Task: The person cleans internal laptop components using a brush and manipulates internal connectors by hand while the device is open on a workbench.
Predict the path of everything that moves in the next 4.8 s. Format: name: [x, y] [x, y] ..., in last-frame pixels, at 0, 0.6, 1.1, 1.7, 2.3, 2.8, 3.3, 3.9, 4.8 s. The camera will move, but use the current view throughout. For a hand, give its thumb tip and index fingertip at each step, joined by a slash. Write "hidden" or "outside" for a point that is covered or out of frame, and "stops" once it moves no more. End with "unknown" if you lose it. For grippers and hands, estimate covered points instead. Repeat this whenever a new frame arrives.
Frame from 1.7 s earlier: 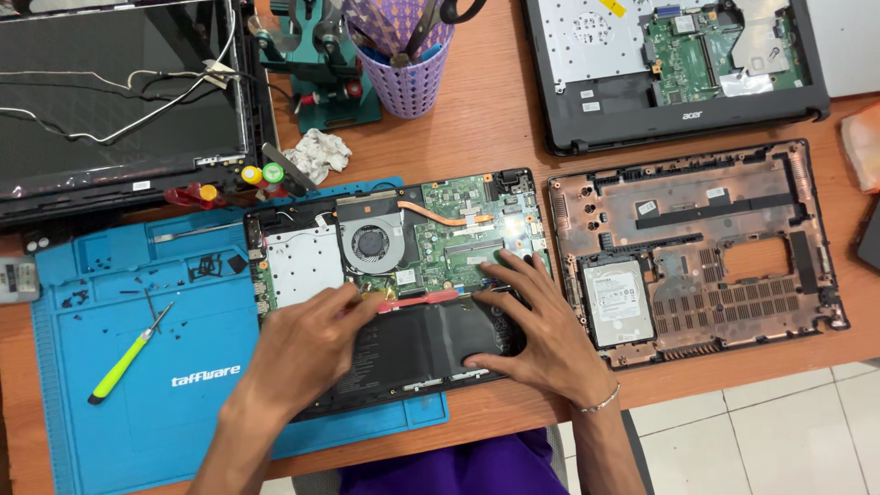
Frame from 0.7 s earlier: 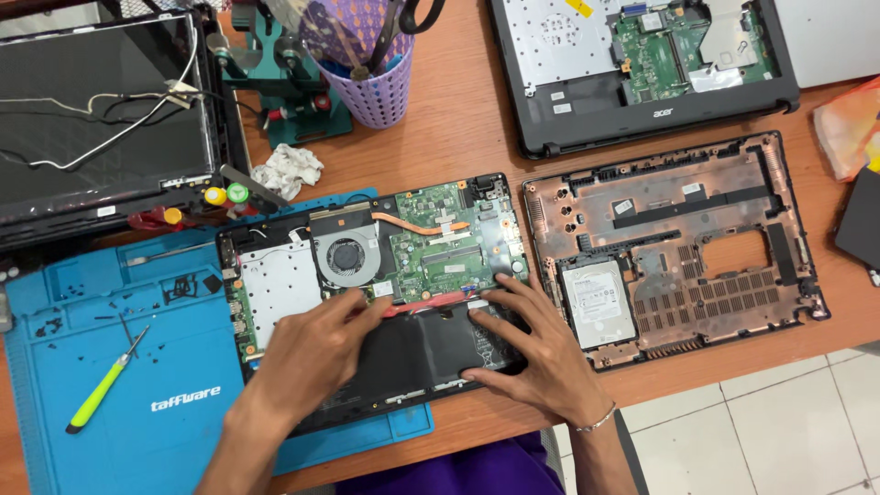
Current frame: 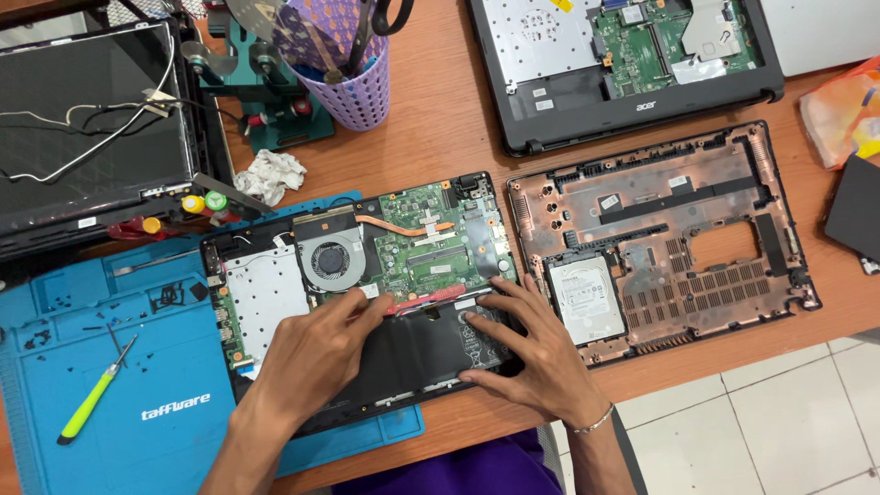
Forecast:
pink toothbrush: [418, 300] [427, 302] [426, 301] [447, 281] [452, 279] [455, 282] [438, 252] [440, 238] [437, 224]
left hand: [353, 328]/[384, 296] [363, 327]/[392, 296] [365, 329]/[395, 295] [380, 309]/[413, 276] [389, 305]/[418, 274] [398, 305]/[426, 273] [382, 290]/[409, 249] [376, 274]/[414, 228] [371, 260]/[408, 219]
right hand: [465, 378]/[468, 320] [468, 379]/[473, 322] [472, 374]/[479, 326] [474, 372]/[480, 333] [479, 365]/[485, 329] [488, 334]/[493, 305] [493, 318]/[494, 292] [490, 303]/[489, 276] [491, 281]/[488, 257]

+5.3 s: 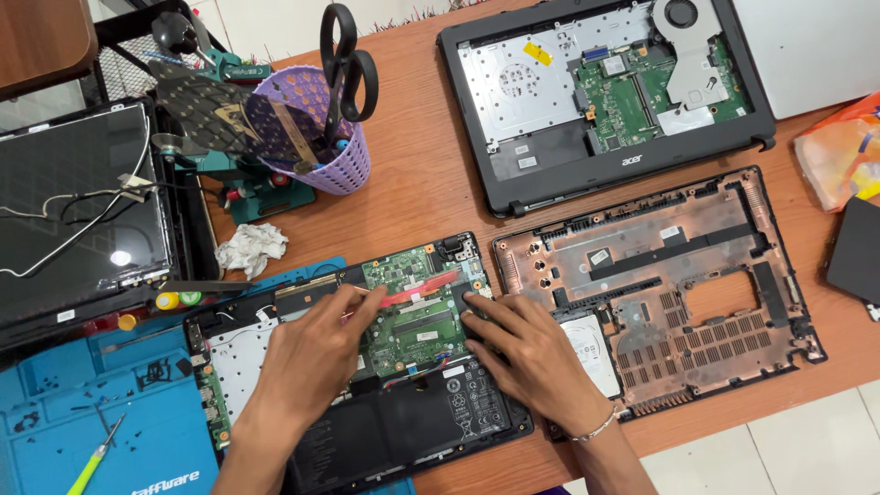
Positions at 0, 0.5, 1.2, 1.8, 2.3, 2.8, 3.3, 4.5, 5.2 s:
pink toothbrush: [411, 293] [422, 284] [437, 272] [440, 267] [448, 268] [452, 267] [443, 275] [436, 240] [427, 243]
left hand: [343, 330]/[379, 288] [359, 325]/[388, 281] [378, 303]/[408, 265] [384, 290]/[408, 256] [390, 298]/[416, 261] [401, 301]/[417, 263] [377, 308]/[408, 267] [382, 271]/[402, 239] [371, 274]/[393, 241]

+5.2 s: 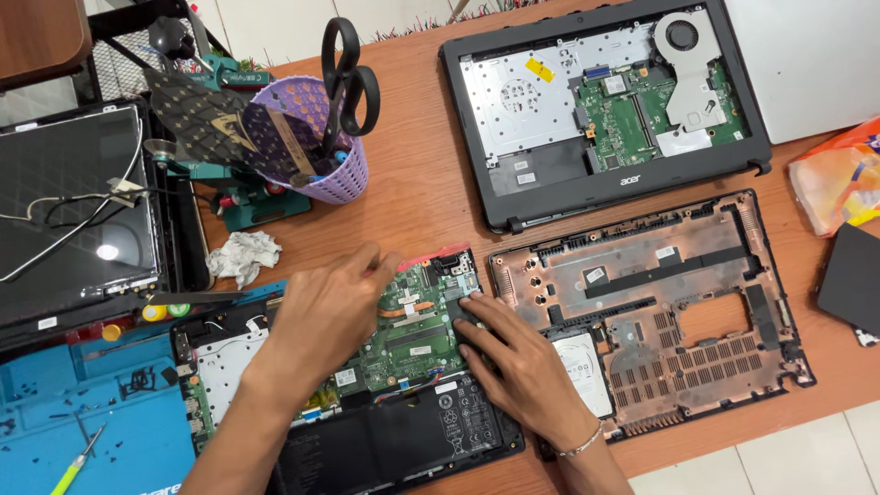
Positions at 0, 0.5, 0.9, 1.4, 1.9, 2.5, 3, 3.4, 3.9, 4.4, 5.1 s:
pink toothbrush: [421, 258] [392, 273] [385, 274] [381, 278] [402, 289] [418, 285] [426, 276] [430, 278] [436, 272] [437, 274] [392, 284]
left hand: [363, 289]/[386, 256] [331, 311]/[358, 275] [323, 317]/[351, 271] [322, 325]/[349, 280] [333, 332]/[368, 289] [353, 335]/[387, 282] [370, 318]/[397, 274] [377, 309]/[401, 275] [388, 306]/[402, 272] [378, 311]/[406, 270] [329, 327]/[362, 283]

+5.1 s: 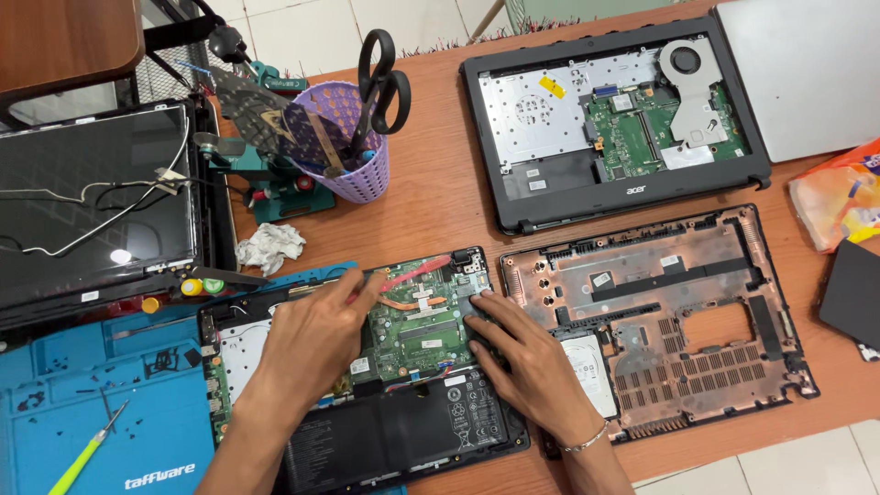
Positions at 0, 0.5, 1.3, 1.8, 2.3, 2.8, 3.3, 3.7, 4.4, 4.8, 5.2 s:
pink toothbrush: [406, 275] [402, 285] [403, 289] [404, 273] [366, 277] [356, 290] [361, 312] [374, 319] [381, 304] [386, 297] [380, 283]
left hand: [346, 312]/[378, 272] [339, 326]/[369, 284] [343, 326]/[372, 287] [349, 311]/[375, 274] [310, 322]/[334, 280] [298, 342]/[324, 287] [300, 360]/[327, 313] [320, 359]/[343, 320] [330, 351]/[349, 307] [330, 347]/[355, 298] [332, 328]/[352, 283]

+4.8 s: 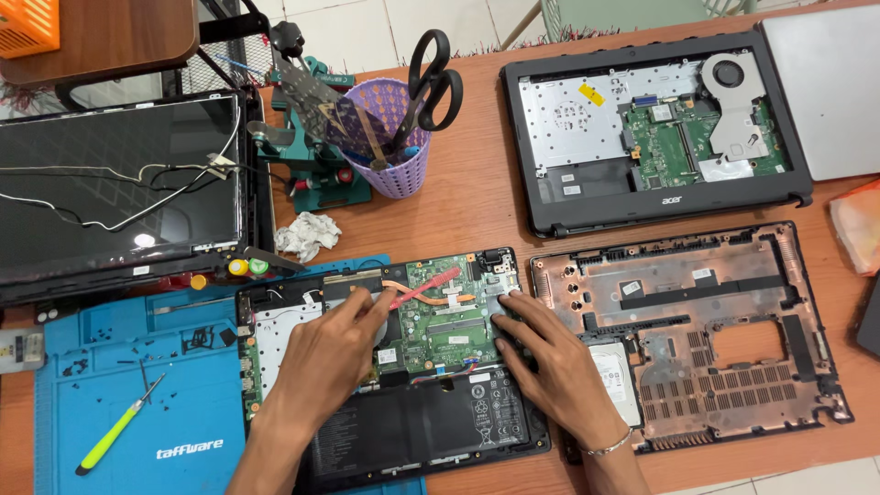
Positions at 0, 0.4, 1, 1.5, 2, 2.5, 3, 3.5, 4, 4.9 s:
pink toothbrush: [417, 290] [412, 276] [419, 279] [422, 303] [408, 315] [404, 337] [381, 327] [374, 349] [379, 386] [395, 363]
left hand: [361, 335]/[388, 289] [364, 317]/[386, 275] [375, 318]/[396, 277] [372, 345]/[397, 301] [361, 357]/[382, 315] [352, 379]/[377, 337] [333, 378]/[354, 333] [328, 398]/[347, 351] [327, 435]/[349, 384] [346, 412]/[366, 370]

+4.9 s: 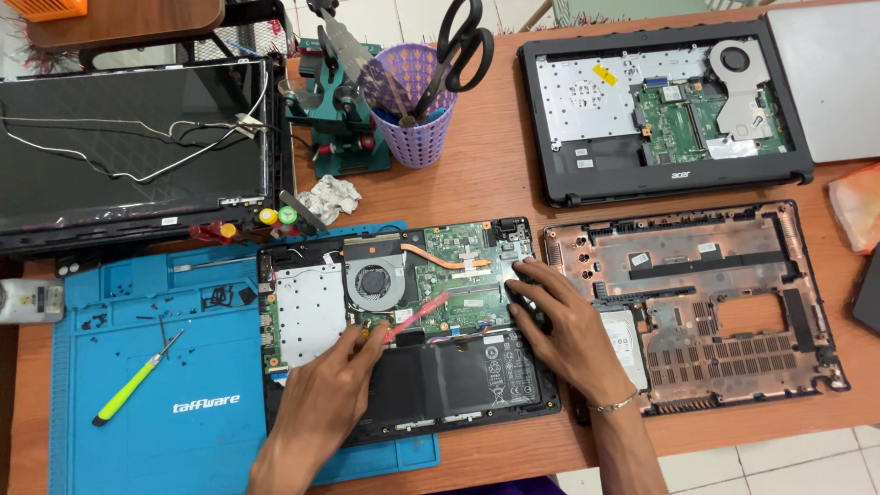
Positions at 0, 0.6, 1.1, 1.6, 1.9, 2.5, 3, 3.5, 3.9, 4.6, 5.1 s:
pink toothbrush: [410, 320] [429, 326] [432, 315] [451, 303] [453, 303] [448, 299] [425, 304] [423, 313] [444, 320] [475, 323] [499, 327]
left hand: [362, 365]/[382, 325] [376, 363]/[404, 325] [385, 341]/[407, 312] [396, 328]/[429, 297] [401, 322]/[432, 295] [403, 322]/[425, 296] [375, 334]/[400, 304] [374, 341]/[399, 308] [398, 340]/[419, 318] [428, 344]/[448, 324] [451, 347]/[474, 325]
right hand: [513, 309]/[512, 282] [514, 311]/[509, 284] [517, 311]/[508, 286] [520, 309]/[511, 286] [519, 309]/[512, 284] [521, 309]/[513, 283] [520, 308]/[513, 284] [521, 309]/[513, 283] [524, 310]/[515, 287] [550, 308]/[539, 285] [537, 366]/[551, 308]

